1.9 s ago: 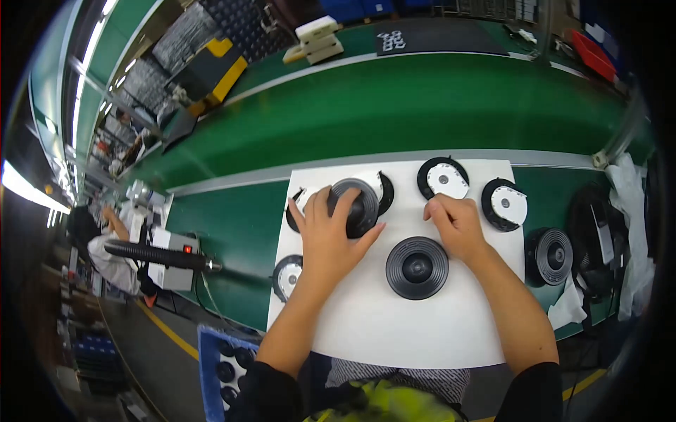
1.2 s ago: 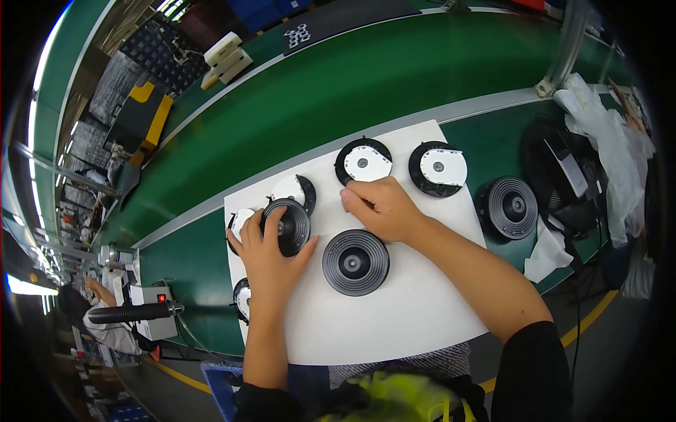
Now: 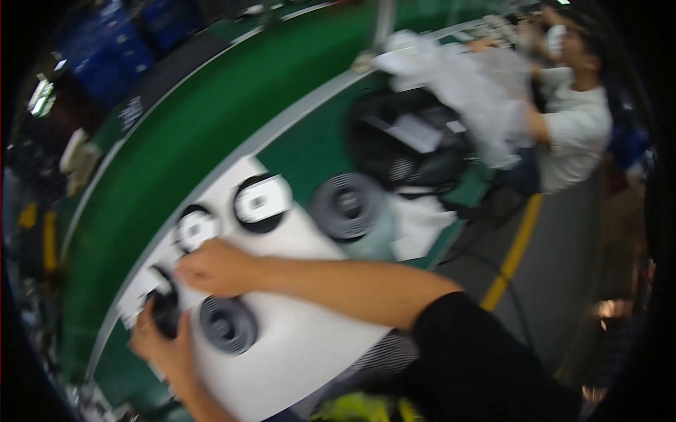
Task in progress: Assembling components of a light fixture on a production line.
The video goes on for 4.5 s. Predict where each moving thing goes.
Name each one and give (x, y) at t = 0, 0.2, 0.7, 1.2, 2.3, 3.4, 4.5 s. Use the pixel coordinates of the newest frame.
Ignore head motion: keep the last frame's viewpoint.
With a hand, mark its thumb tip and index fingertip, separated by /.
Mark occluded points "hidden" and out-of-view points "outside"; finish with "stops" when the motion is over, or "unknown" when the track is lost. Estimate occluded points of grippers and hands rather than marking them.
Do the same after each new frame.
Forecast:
left hand: (185, 317)/(150, 301) (174, 319)/(141, 301) (193, 316)/(156, 300) (194, 321)/(159, 303) (176, 313)/(138, 296) (200, 324)/(158, 296) (231, 332)/(213, 316)
right hand: (181, 277)/(198, 278) (178, 274)/(200, 277) (198, 262)/(220, 267) (189, 269)/(209, 274) (186, 271)/(205, 273) (191, 268)/(211, 274) (182, 270)/(205, 274)

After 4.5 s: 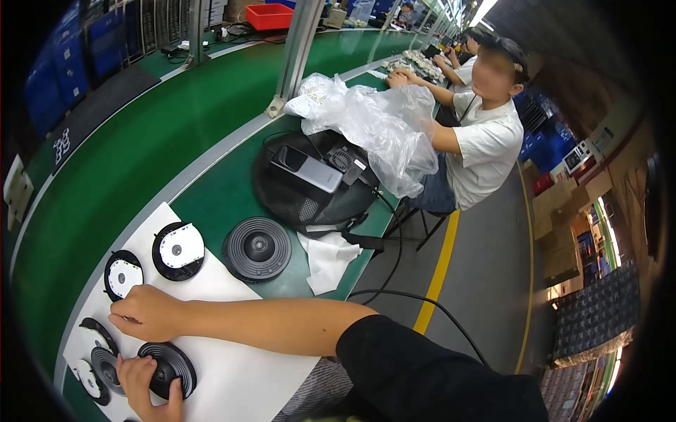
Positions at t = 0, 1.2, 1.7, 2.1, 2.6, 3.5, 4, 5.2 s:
left hand: (174, 379)/(154, 364) (176, 379)/(158, 366) (192, 385)/(156, 362) (205, 389)/(165, 359) (207, 393)/(166, 365) (201, 382)/(165, 362) (205, 385)/(162, 361) (206, 385)/(167, 359)

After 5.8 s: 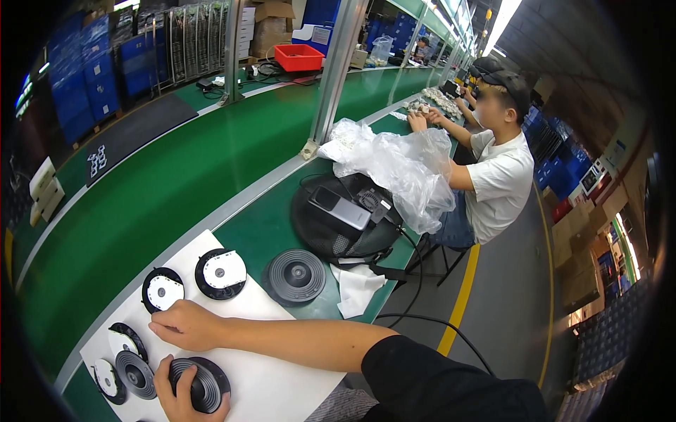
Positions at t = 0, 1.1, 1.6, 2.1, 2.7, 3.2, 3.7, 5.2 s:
left hand: (223, 395)/(193, 367) (237, 395)/(201, 366) (229, 396)/(194, 366) (229, 396)/(196, 365) unknown

